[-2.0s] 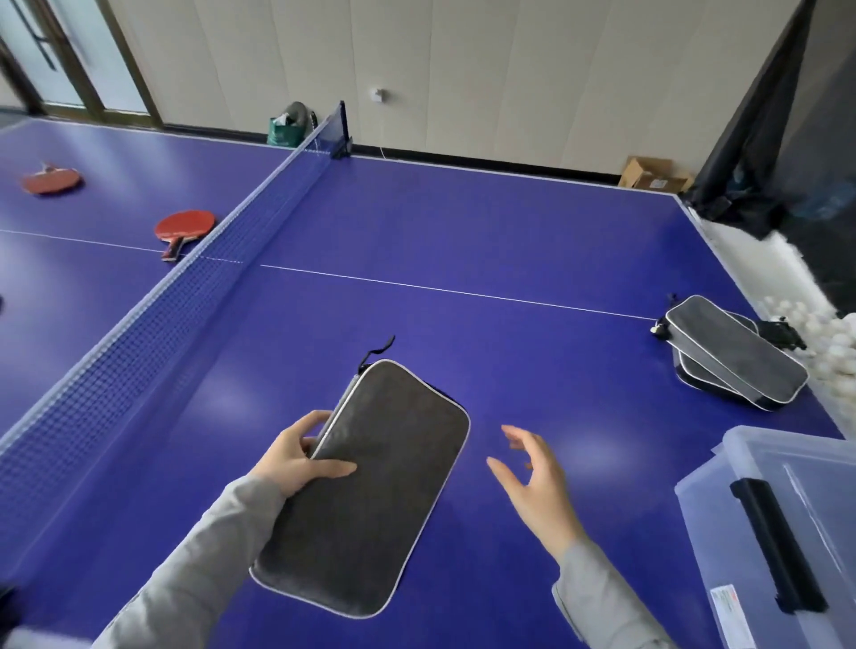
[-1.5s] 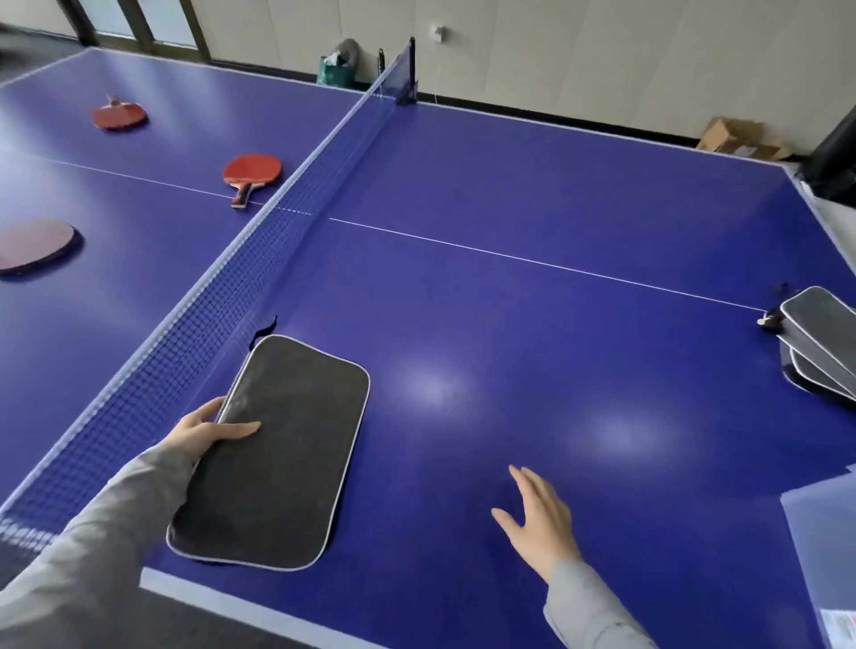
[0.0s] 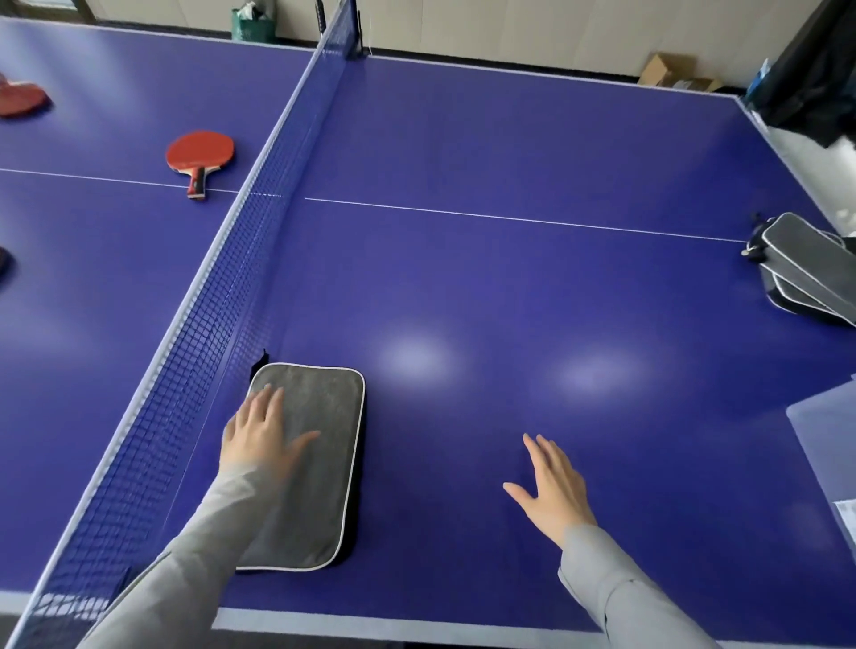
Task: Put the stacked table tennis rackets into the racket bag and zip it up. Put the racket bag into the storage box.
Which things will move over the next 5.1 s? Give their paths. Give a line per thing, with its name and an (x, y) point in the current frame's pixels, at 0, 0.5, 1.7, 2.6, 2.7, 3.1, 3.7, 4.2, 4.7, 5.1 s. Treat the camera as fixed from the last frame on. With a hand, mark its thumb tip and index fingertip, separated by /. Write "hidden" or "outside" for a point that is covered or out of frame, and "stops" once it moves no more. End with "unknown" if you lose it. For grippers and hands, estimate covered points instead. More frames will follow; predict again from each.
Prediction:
left hand: (315, 428)/(274, 384) (512, 430)/(497, 370) outside outside outside outside outside outside outside outside
right hand: (505, 475)/(529, 429) (592, 454)/(619, 409) outside outside outside outside outside outside outside outside

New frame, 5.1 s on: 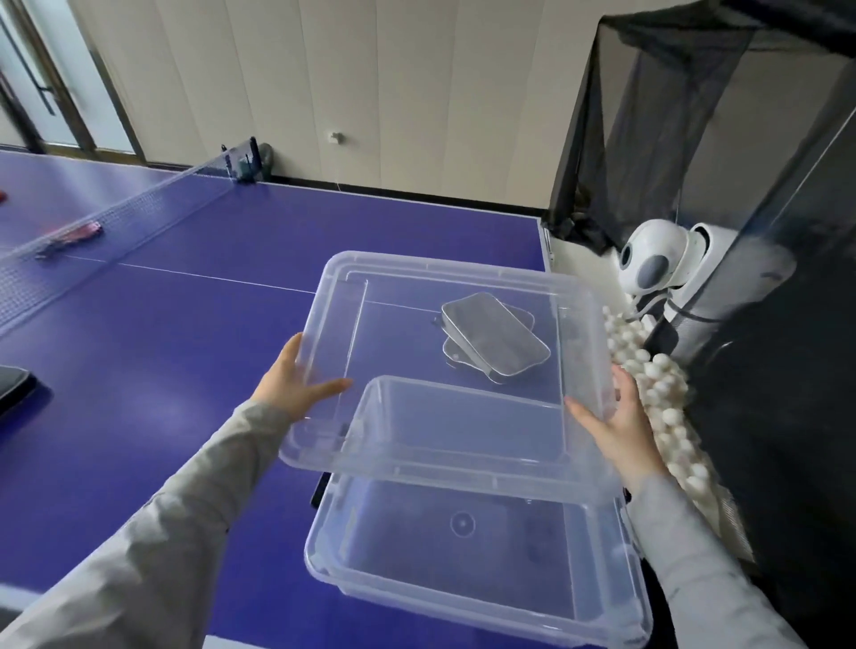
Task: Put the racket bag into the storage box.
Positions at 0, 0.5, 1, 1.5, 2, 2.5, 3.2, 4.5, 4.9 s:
gray racket bag with white piping: (11, 388) (11, 388) (11, 388) (11, 388) (11, 388) (11, 388) (11, 388) (11, 388) outside
clear plastic box lid: (455, 372) (335, 281) (309, 294) (322, 340) (321, 343) (312, 336) stops
left hand: (349, 383)/(304, 334) (245, 282)/(218, 253) (244, 292)/(226, 275) (266, 338)/(251, 326) (267, 340)/(251, 326) (246, 340)/(236, 323) (75, 444)/(68, 407) outside outside
right hand: (564, 402)/(605, 367) (416, 297)/(452, 278) (363, 308)/(392, 303) (370, 350)/(398, 345) (368, 352)/(394, 347) (352, 358)/(376, 345) (185, 444)/(220, 413) outside/(3, 408) outside/(6, 409)

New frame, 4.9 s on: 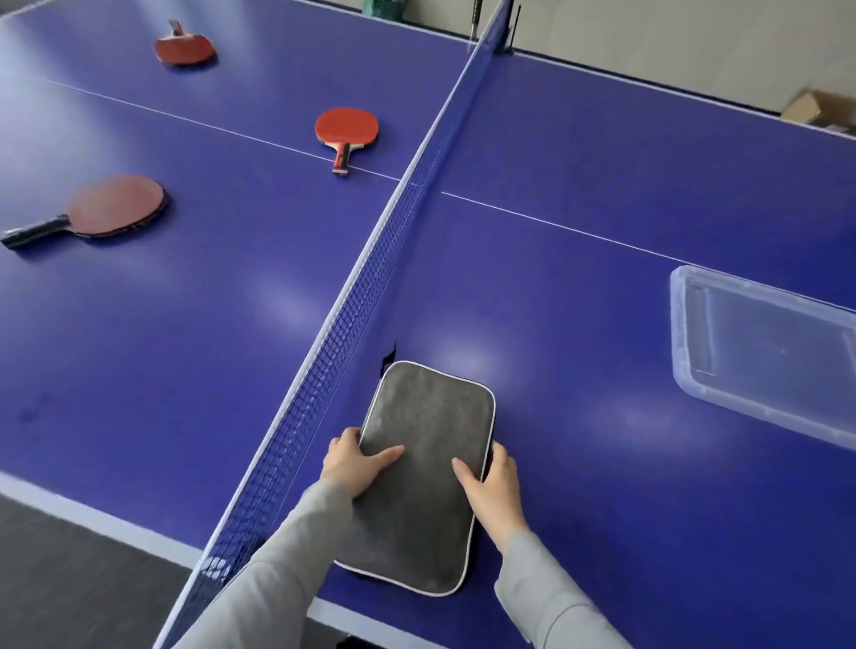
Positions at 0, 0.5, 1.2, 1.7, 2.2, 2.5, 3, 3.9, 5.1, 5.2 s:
gray racket bag with white piping: (419, 475) (438, 472) (688, 485) outside outside outside outside outside outside outside
left hand: (404, 447)/(365, 432) (406, 443)/(389, 428) (654, 504)/(625, 484) outside outside outside outside outside outside outside
right hand: (453, 461)/(482, 444) (476, 453)/(502, 423) (827, 607)/outside outside outside outside outside outside outside outside

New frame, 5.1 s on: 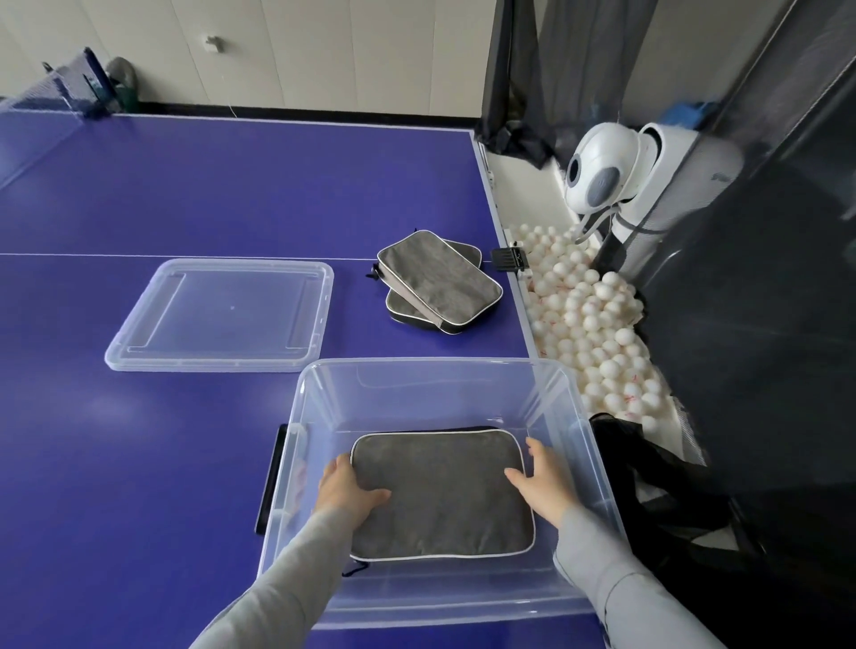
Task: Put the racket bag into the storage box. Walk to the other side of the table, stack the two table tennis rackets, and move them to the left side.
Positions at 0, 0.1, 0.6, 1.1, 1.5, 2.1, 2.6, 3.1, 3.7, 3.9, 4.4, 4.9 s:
left hand: (387, 493)/(352, 456) (388, 487)/(358, 443) (322, 423)/(278, 369) outside outside outside outside unknown
right hand: (505, 468)/(528, 437) (506, 458)/(526, 428) (408, 407)/(416, 370) (7, 604)/(22, 533) outside outside outside outside outside outside outside outside

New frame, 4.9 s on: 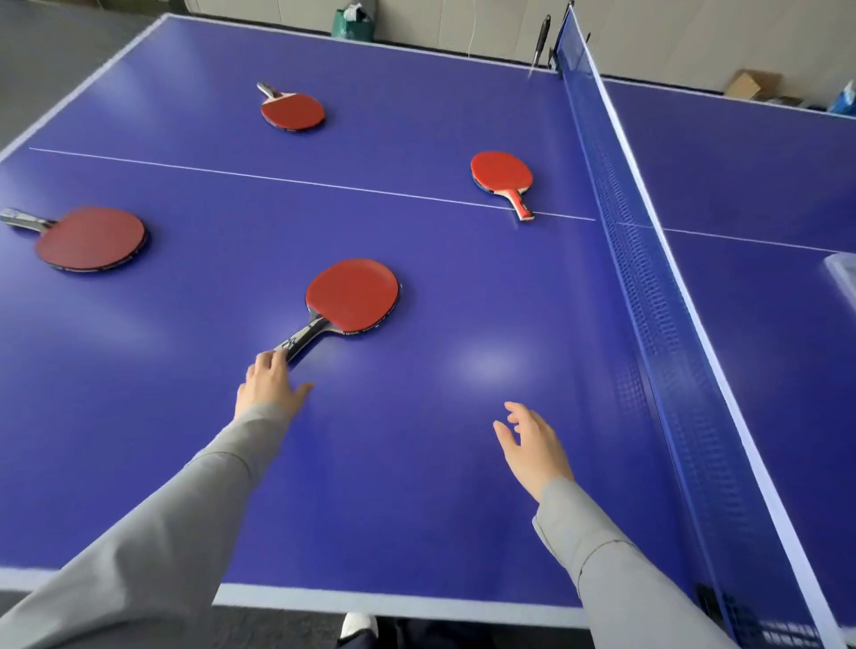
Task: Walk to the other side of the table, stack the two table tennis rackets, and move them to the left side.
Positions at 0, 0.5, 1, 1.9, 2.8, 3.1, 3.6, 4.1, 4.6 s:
dark red racket with black and gray handle: (346, 302) (345, 304) (380, 262) (401, 212) (404, 319) (422, 360) (430, 373) (409, 377) (406, 378)
bright red racket with red and black handle: (503, 177) (503, 177) (503, 177) (500, 176) (512, 286) (512, 335) (496, 366) (451, 366) (447, 367)
left hand: (309, 385)/(284, 353) (304, 360)/(287, 349) (354, 309)/(340, 308) (396, 259)/(385, 259) (393, 386)/(379, 384) (415, 432)/(403, 433) (448, 475)/(447, 446) (425, 498)/(446, 453) (433, 495)/(448, 447)
right hand: (500, 419)/(506, 401) (509, 346)/(515, 334) (513, 298)/(523, 290) (512, 211)/(527, 215) (512, 358)/(523, 364) (508, 414)/(520, 420) (491, 443)/(505, 451) (436, 436)/(452, 448) (436, 446)/(451, 454)

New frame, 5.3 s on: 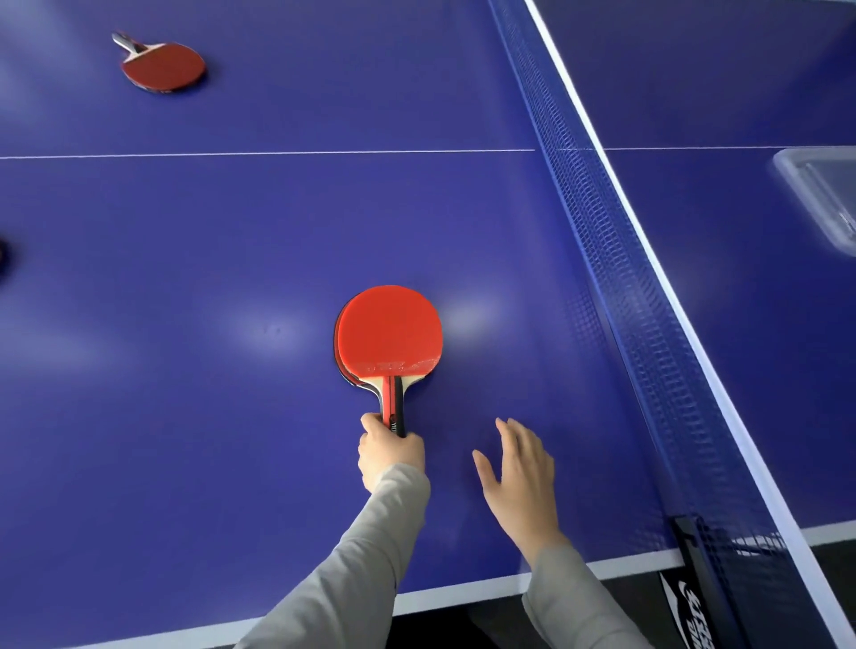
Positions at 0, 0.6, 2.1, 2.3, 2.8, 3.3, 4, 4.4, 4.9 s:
dark red racket with black and gray handle: (344, 361) (418, 376) outside outside outside outside outside (756, 362) (722, 354)
bright red racket with red and black handle: (389, 343) (370, 367) outside outside outside outside (851, 429) (717, 366) (683, 360)
left hand: (400, 443)/(387, 428) (367, 473)/(364, 466) outside outside outside outside outside (755, 454)/(746, 452) (726, 450)/(711, 444)
right hand: (479, 449)/(500, 416) (513, 491)/(530, 447) outside outside outside outside outside outside (851, 409)/(831, 377)

